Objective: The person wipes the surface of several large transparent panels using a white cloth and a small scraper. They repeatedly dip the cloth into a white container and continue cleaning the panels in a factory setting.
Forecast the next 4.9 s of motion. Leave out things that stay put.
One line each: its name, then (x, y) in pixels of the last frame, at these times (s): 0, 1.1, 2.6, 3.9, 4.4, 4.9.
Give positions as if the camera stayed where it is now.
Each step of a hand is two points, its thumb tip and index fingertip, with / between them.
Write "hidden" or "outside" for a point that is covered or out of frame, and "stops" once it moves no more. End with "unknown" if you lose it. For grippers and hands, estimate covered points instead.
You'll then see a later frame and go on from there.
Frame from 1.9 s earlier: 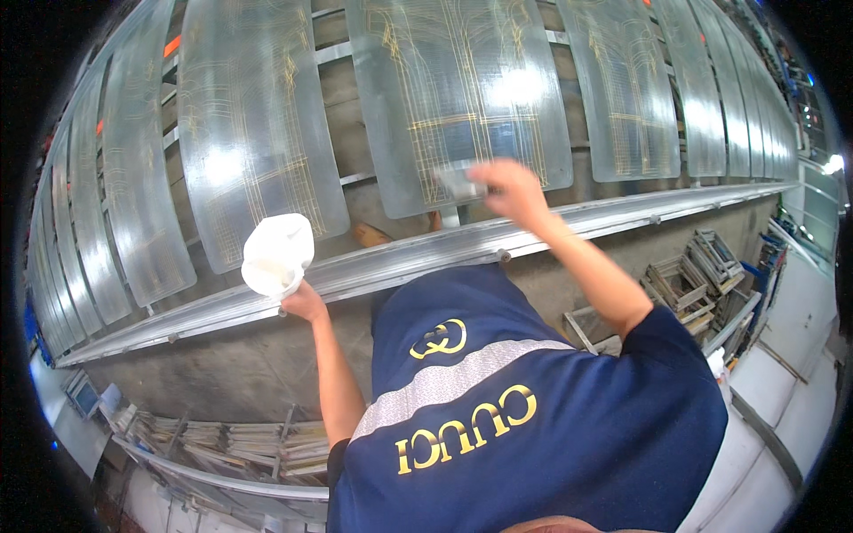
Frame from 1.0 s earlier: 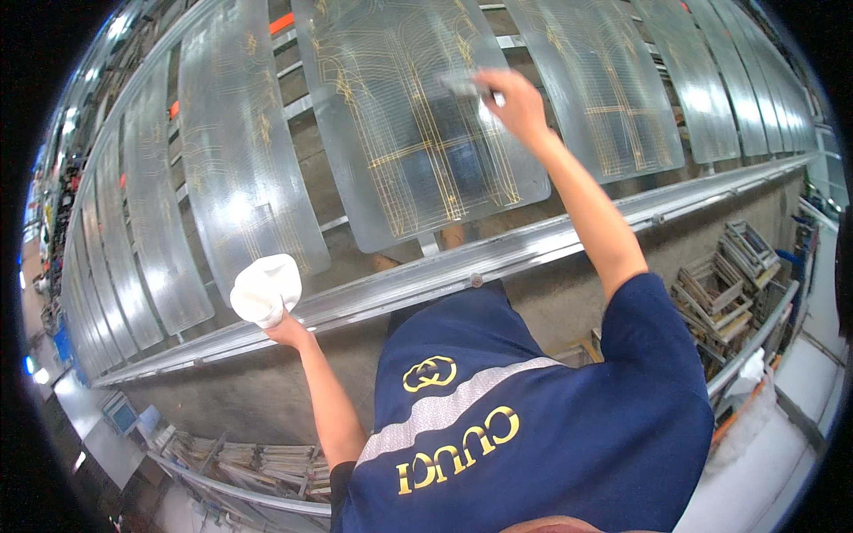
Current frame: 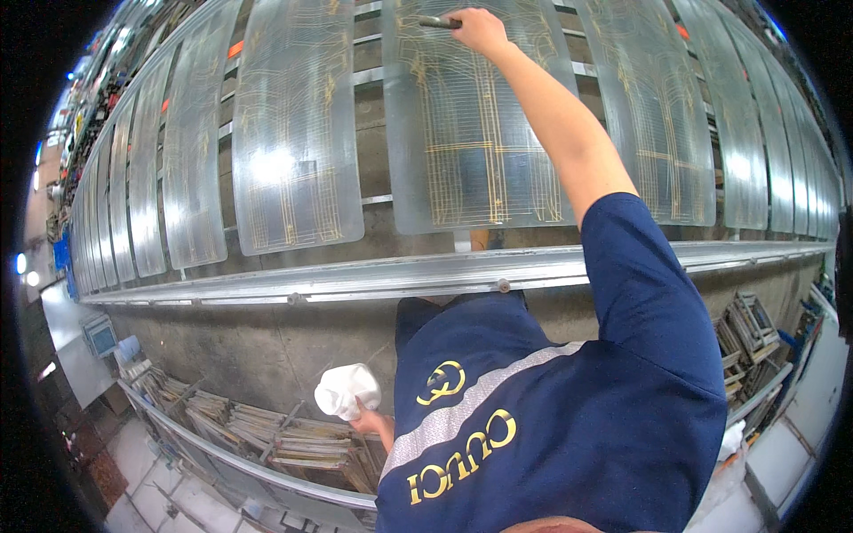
white plastic jug: (346, 392) (146, 392) (107, 326) (165, 267) stops
flat gray scraper: (439, 23) (197, 312) (133, 288) (320, 126) (313, 96) (316, 216)
left hand: (358, 395)/(347, 404) (160, 406)/(145, 395) (113, 323)/(105, 313) (198, 282)/(190, 288) (195, 284)/(187, 288) (196, 290)/(189, 293)
right hand: (454, 31)/(444, 20) (198, 311)/(202, 299) (136, 296)/(138, 282) (336, 135)/(322, 120) (322, 99)/(316, 90) (334, 227)/(319, 207)

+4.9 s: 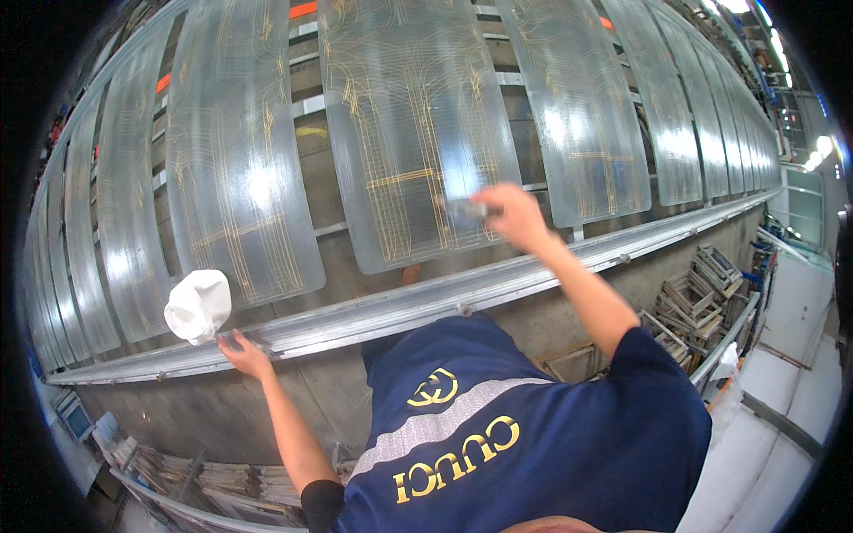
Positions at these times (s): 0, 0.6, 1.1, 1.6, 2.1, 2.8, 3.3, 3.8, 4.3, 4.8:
flat gray scraper: (467, 209) (466, 204) (462, 77) (469, 128) (492, 212) (386, 113) (385, 82) (409, 145) (442, 239) (403, 124)
right hand: (492, 220)/(476, 198) (488, 228)/(470, 205) (480, 91)/(467, 72) (487, 134)/(476, 118) (520, 236)/(497, 216) (402, 127)/(383, 106) (401, 86)/(388, 73) (425, 152)/(405, 135) (468, 252)/(444, 230) (426, 133)/(406, 116)

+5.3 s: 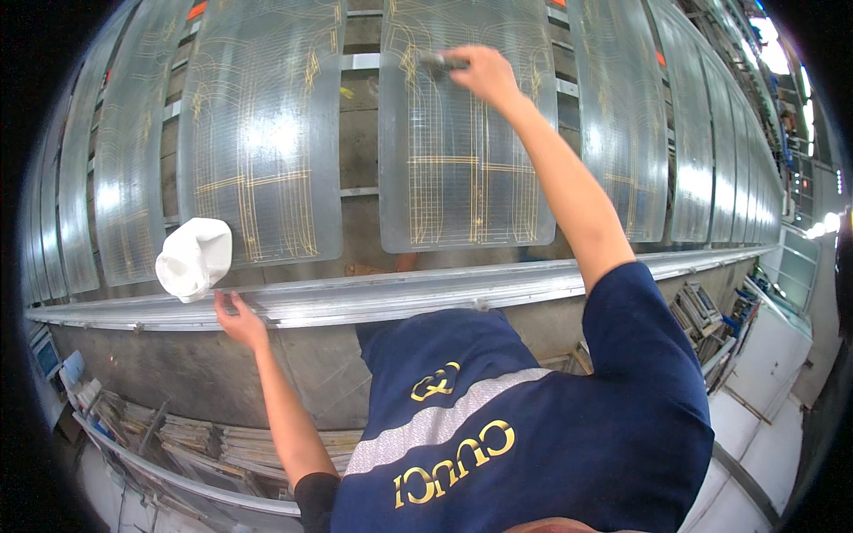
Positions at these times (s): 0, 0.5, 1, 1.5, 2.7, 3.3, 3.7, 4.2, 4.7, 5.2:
white plastic jug: (193, 257) (193, 257) (193, 257) (193, 257) (192, 253) (48, 322) hidden hidden (51, 286) (105, 236)
flat gray scraper: (444, 63) (438, 256) (473, 136) (453, 76) (312, 195) (108, 248) (88, 239) (85, 218) (98, 243) (214, 150)
left hand: (232, 292)/(218, 291) (233, 297)/(219, 295) (230, 295)/(215, 296) (220, 292)/(207, 293) (204, 258)/(187, 251) (56, 319)/(51, 298) (42, 312)/(40, 289) unknown
right hand: (454, 73)/(443, 56) (461, 270)/(437, 252) (495, 156)/(477, 137) (467, 92)/(458, 73) (329, 200)/(332, 189) (110, 251)/(119, 234) (93, 238)/(101, 224) (89, 225)/(96, 211) (104, 252)/(109, 235) (224, 154)/(231, 142)

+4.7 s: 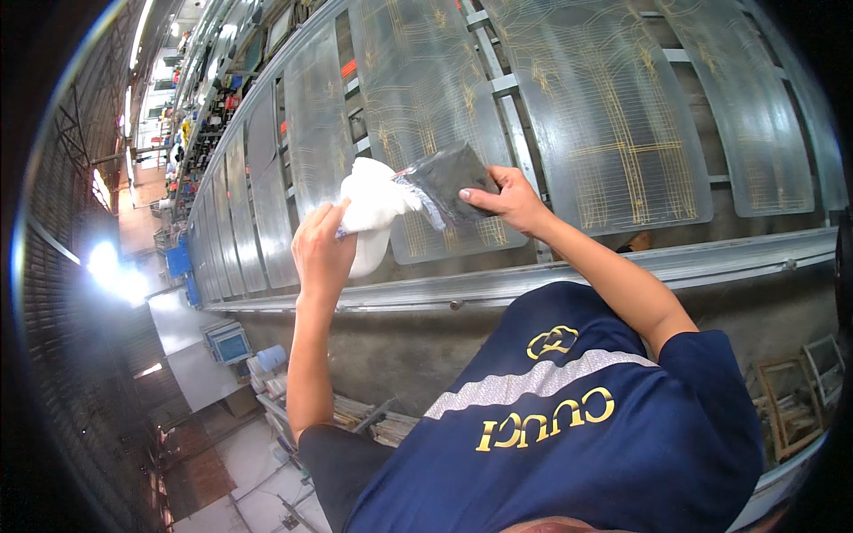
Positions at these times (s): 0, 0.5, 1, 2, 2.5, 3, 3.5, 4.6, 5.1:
white plastic jug: (375, 211) (421, 197) (424, 217) stops
flat gray scraper: (446, 185) (591, 112) (642, 126) (655, 201) (633, 109) (639, 79) (677, 208) (566, 51) (590, 170)
left hand: (345, 231)/(347, 201) (426, 224)/(418, 219) (440, 270)/(414, 267) (462, 375)/(451, 375) (489, 374)/(483, 375) (531, 388)/(531, 392) (555, 388)/(551, 387) (538, 382)/(541, 384) (519, 334)/(523, 335)
right hand: (465, 192)/(461, 181) (610, 115)/(606, 108) (664, 148)/(644, 126) (679, 217)/(660, 193) (655, 129)/(632, 108) (656, 89)/(640, 69) (700, 227)/(679, 209) (581, 56)/(568, 42) (613, 186)/(592, 162)

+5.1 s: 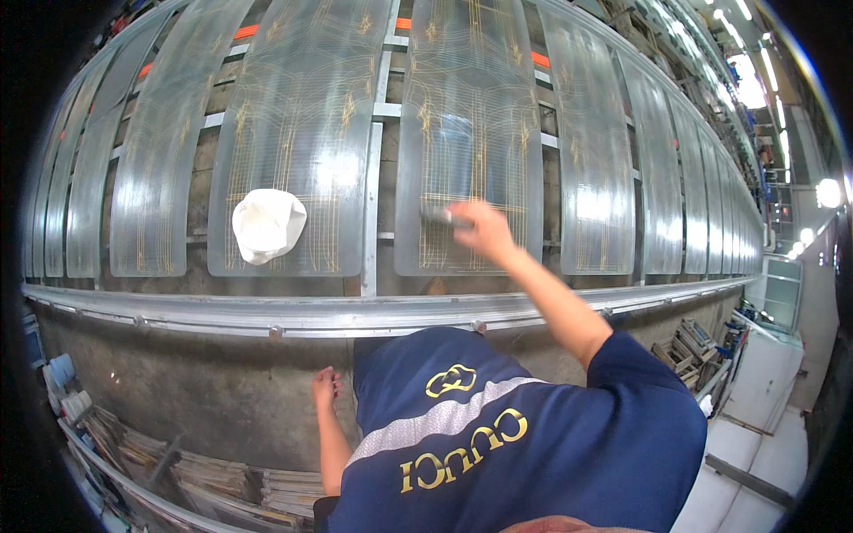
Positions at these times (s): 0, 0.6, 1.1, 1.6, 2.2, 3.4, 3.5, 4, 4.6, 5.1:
flat gray scraper: (444, 216) (448, 266) (480, 109) (488, 213) (495, 291) (481, 132) (486, 113) (475, 248) (450, 254) (516, 112)
left hand: (329, 367)/(332, 369) (343, 376)/(344, 378) (306, 343)/(308, 346) (330, 365)/(330, 368) (333, 360)/(332, 364) (315, 342)/(315, 344) (311, 341)/(313, 342) (332, 376)/(334, 380) (316, 386)/(319, 390) (277, 363)/(280, 365)
right hand: (461, 234)/(449, 209) (470, 287)/(451, 267) (490, 126)/(481, 107) (512, 227)/(498, 208) (516, 305)/(501, 287) (496, 143)/(486, 126) (496, 129)/(488, 110) (503, 265)/(487, 243) (472, 277)/(457, 254) (525, 125)/(520, 109)

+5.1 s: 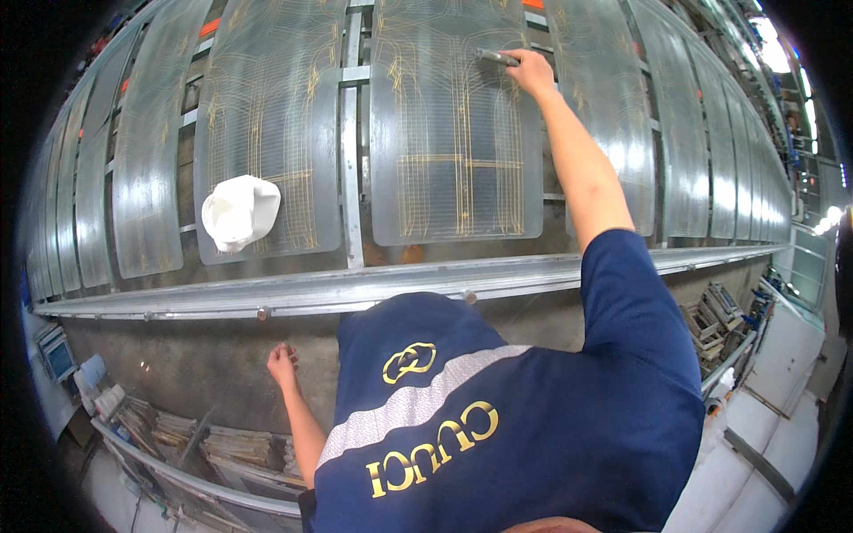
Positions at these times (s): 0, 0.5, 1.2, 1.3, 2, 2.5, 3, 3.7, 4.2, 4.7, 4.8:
white plastic jug: (240, 212) (240, 212) (178, 233) (140, 242) (134, 248) (131, 255) stops
flat gray scraper: (497, 57) (508, 235) (310, 121) (278, 102) (297, 109) (280, 141) (289, 265) (311, 246) (234, 114) (234, 177) (233, 127)
left hand: (283, 343)/(287, 344) (261, 290)/(231, 292) (194, 248)/(188, 238) (159, 256)/(153, 250) (151, 264)/(145, 264) (159, 284)/(153, 288) (161, 284)/(158, 292) stops
right hand: (509, 70)/(502, 53) (525, 255)/(521, 230) (316, 135)/(324, 121) (290, 125)/(282, 98) (313, 122)/(298, 104) (300, 147)/(289, 130) (308, 285)/(286, 266) (335, 271)/(308, 248) (249, 127)/(241, 111) (250, 183)/(243, 165) (245, 139)/(242, 122)

